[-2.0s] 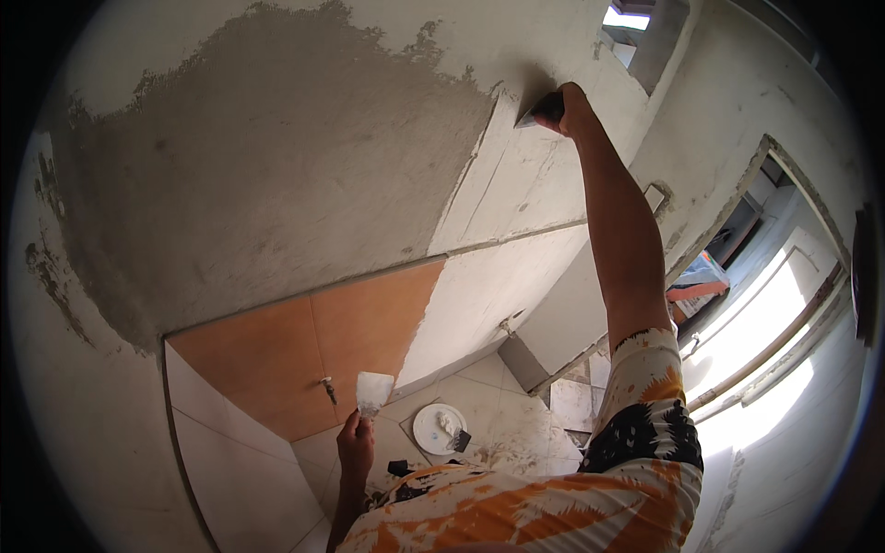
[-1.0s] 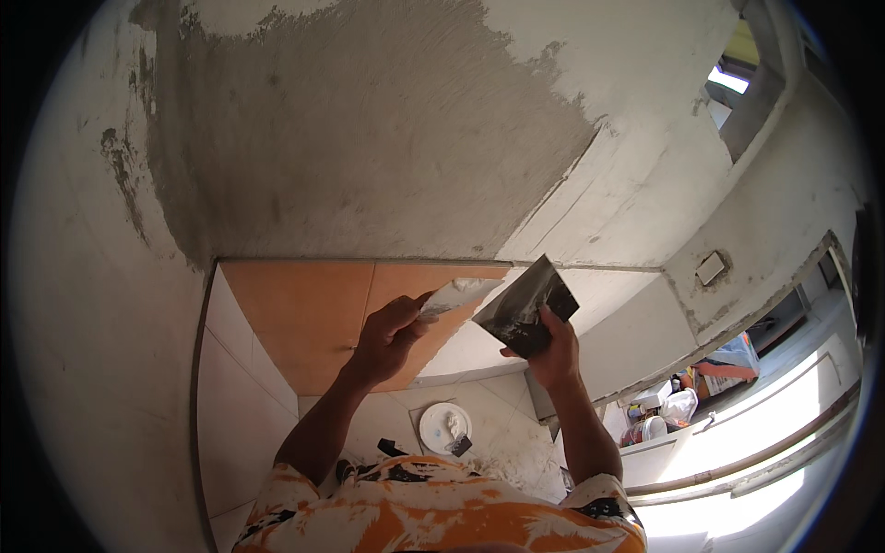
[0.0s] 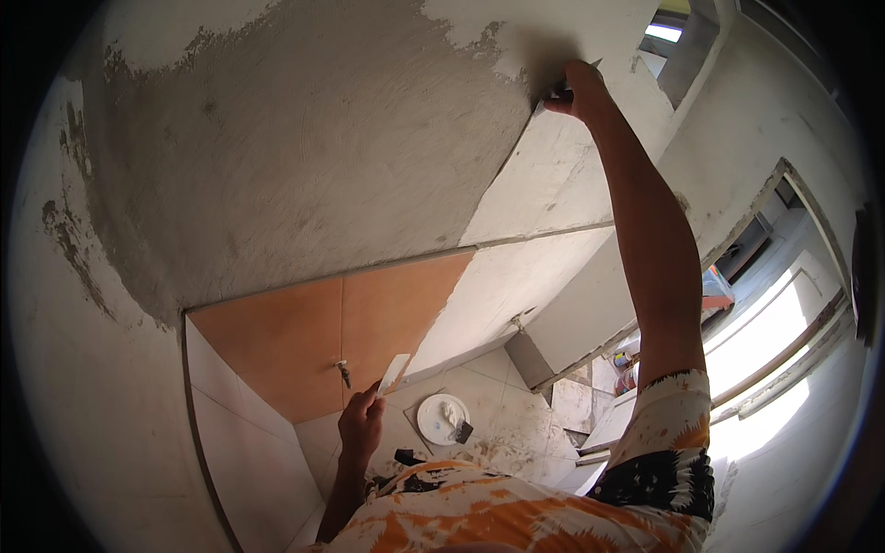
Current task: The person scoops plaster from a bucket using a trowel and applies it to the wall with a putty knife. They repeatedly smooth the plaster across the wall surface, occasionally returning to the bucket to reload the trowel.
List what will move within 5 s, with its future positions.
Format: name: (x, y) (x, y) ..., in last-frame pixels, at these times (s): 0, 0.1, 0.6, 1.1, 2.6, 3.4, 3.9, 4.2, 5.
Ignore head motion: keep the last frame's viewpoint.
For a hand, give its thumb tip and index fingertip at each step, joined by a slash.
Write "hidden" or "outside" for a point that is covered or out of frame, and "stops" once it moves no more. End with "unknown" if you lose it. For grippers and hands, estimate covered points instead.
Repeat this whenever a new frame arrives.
putty knife with dark handle: (390, 376) (394, 375) (372, 383) (401, 385) (419, 321) (375, 370) (384, 369) (367, 374) (358, 385)
rectangular steel plastering scraper: (559, 90) (565, 55) (477, 244) (596, 41) (475, 302) (504, 178) (502, 134) (556, 113) (530, 131)
left hand: (381, 402)/(379, 381) (385, 401)/(381, 380) (365, 408)/(362, 391) (380, 410)/(379, 390) (411, 327)/(417, 297) (365, 396)/(364, 372) (373, 395)/(370, 371) (358, 403)/(353, 379) (354, 414)/(346, 394)
right hand: (556, 66)/(555, 71) (559, 35)/(561, 41) (495, 232)/(484, 230) (588, 12)/(579, 20) (500, 292)/(483, 286) (529, 161)/(519, 166) (489, 162)/(509, 154) (549, 143)/(553, 107) (543, 115)/(538, 120)

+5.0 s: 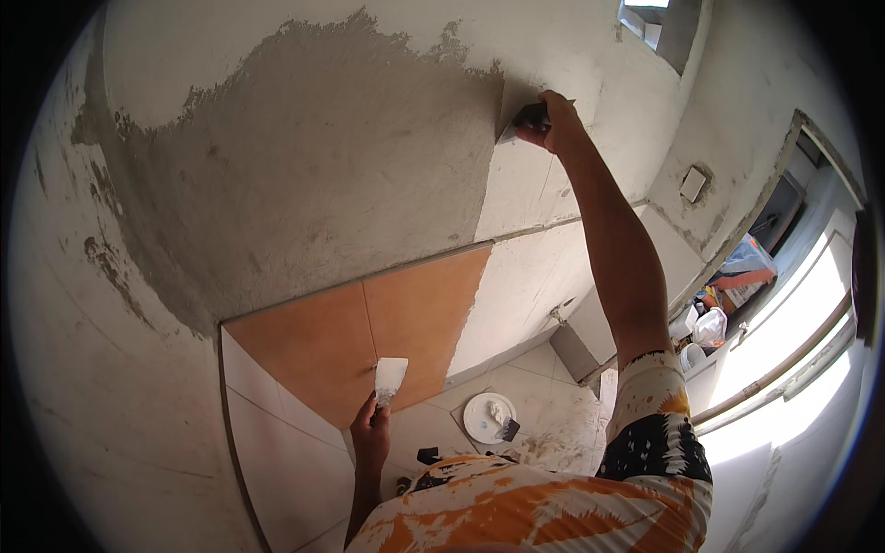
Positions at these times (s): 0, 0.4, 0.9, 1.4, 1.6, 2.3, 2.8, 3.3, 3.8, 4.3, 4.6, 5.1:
putty knife with dark handle: (387, 383) (377, 391) (404, 384) (422, 313) (405, 338) (426, 395) (460, 320) (445, 326) (393, 410) (385, 429) (399, 404) (416, 336)
rectangular steel plastering scraper: (528, 119) (543, 225) (588, 34) (502, 267) (591, 113) (529, 234) (535, 279) (561, 243) (530, 203) (597, 39) (520, 235) (482, 288)
left hand: (383, 410)/(377, 392) (376, 418)/(370, 401) (397, 408)/(398, 399) (396, 323)/(416, 315) (386, 357)/(406, 350) (420, 417)/(429, 412) (450, 343)/(458, 324) (423, 361)/(436, 334) (390, 437)/(384, 419) (380, 453)/(374, 439) (387, 423)/(396, 425) (387, 348)/(403, 338)
right hand: (537, 101)/(536, 107) (553, 204)/(547, 203) (599, 14)/(595, 23) (533, 278)/(497, 257) (594, 139)/(591, 105) (530, 250)/(525, 226) (542, 296)/(531, 283) (570, 241)/(561, 238) (545, 189)/(539, 187) (602, 32)/(599, 36) (549, 225)/(539, 211) (491, 310)/(481, 287)

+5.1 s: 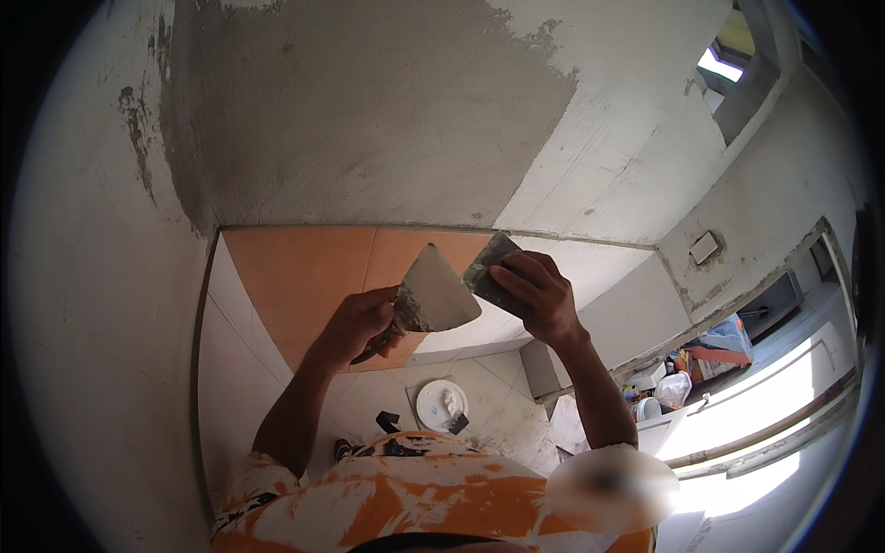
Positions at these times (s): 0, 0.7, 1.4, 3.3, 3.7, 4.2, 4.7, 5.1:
putty knife with dark handle: (425, 297) (376, 320) (427, 277) (418, 415) (432, 408) (439, 402) (429, 406) (456, 404)
rectangular steel plastering scraper: (501, 272) (571, 170) (499, 307) (478, 436) (475, 438) (474, 439) (479, 435) (456, 415)
left hand: (393, 299)/(409, 296) (351, 335)/(372, 324) (395, 281)/(420, 284) (414, 423)/(410, 413) (422, 413)/(427, 405) (433, 407)/(439, 404) (421, 411)/(425, 407) (442, 411)/(452, 404)
right hand: (501, 296)/(501, 270) (580, 150)/(578, 148) (499, 313)/(501, 285) (487, 439)/(480, 435) (482, 439)/(479, 438) (480, 439)/(478, 440) (487, 437)/(483, 437) (468, 410)/(461, 409)

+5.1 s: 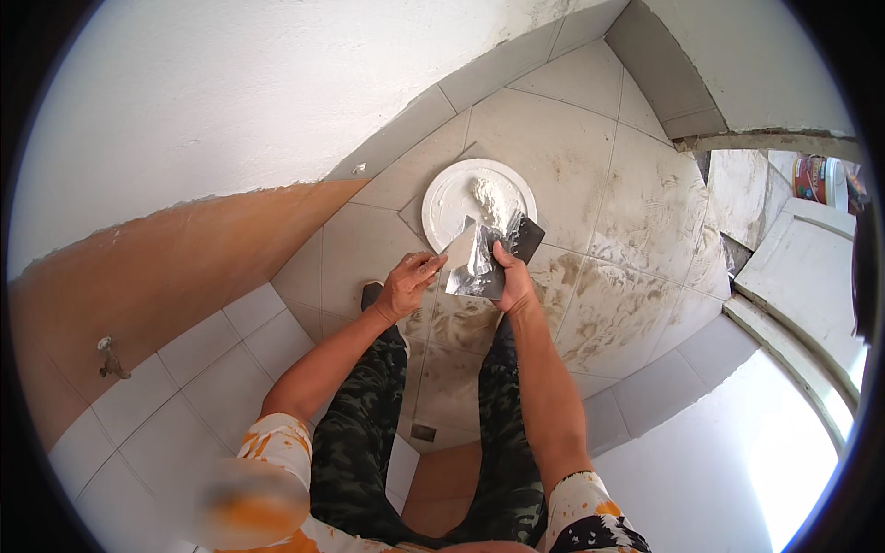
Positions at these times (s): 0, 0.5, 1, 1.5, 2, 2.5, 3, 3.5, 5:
putty knife with dark handle: (458, 249) (257, 415) (224, 458) (210, 470) (196, 462) (191, 466) (182, 468) (176, 487) hidden
rectangular steel plastering scraper: (477, 264) (396, 486) hidden hidden hidden hidden hidden hidden hidden
left hand: (431, 278)/(444, 256) (275, 438)/(262, 409) (244, 487)/(243, 472) (228, 494)/(228, 480) (216, 487)/(215, 473) (209, 488)/(211, 479) (201, 492)/(203, 482) (190, 504)/(195, 497) (120, 523)/(105, 509)
right hand: (502, 241)/(487, 239) (421, 495)/(354, 406) unknown

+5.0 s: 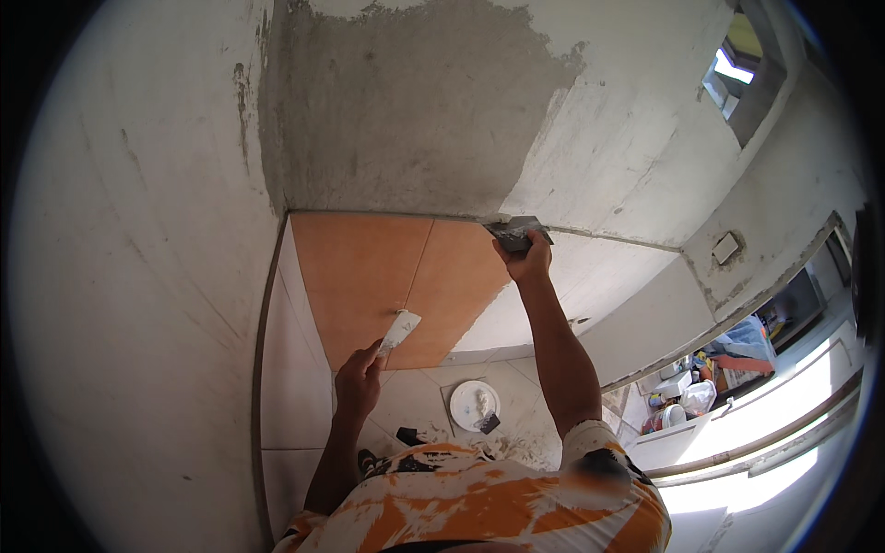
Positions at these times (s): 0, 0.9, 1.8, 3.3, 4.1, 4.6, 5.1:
putty knife with dark handle: (397, 333) (361, 386) (365, 383) (419, 264) (379, 331) (368, 357) (393, 359)
rectangular steel plastering scraper: (517, 234) (584, 78) (528, 223) (471, 265) (518, 236) (506, 179) (597, 12)
left hand: (378, 359)/(377, 340) (354, 410)/(354, 397) (357, 405)/(361, 408) (392, 287)/(407, 291) (369, 361)/(366, 338) (360, 385)/(355, 364) (379, 383)/(378, 366)
right hand: (530, 229)/(523, 223) (611, 78)/(599, 75) (549, 209)/(543, 208) (488, 293)/(457, 269) (530, 234)/(521, 227) (529, 169)/(523, 170) outside

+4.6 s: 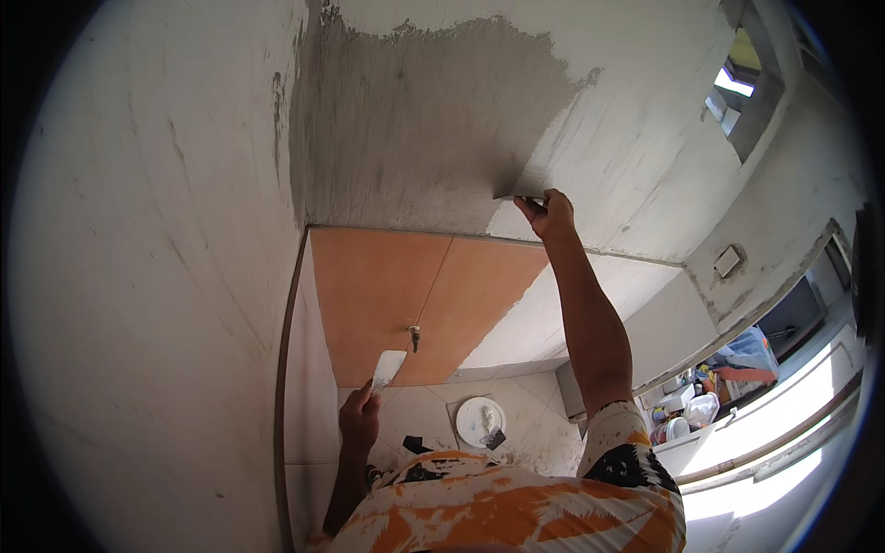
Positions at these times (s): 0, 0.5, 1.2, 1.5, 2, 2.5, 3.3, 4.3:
putty knife with dark handle: (386, 372) (411, 374) (423, 289) (444, 320) (401, 363) (395, 368) (399, 376) (408, 378)
rectangular steel plastering scraper: (523, 198) (614, 38) (528, 288) (547, 276) (535, 238) (538, 244) (634, 73) (622, 29)
left hand: (378, 399)/(373, 378) (396, 397)/(396, 381) (413, 320)/(418, 302) (418, 345)/(429, 323) (388, 388)/(386, 370) (385, 391)/(382, 376) (391, 399)/(392, 393) (394, 400)/(396, 405)
right hand: (546, 189)/(539, 190) (624, 15)/(622, 21) (524, 295)/(514, 282) (562, 274)/(550, 266) (554, 229)/(546, 227) (558, 238)/(550, 236) (650, 73)/(638, 75) (636, 5)/(623, 13)

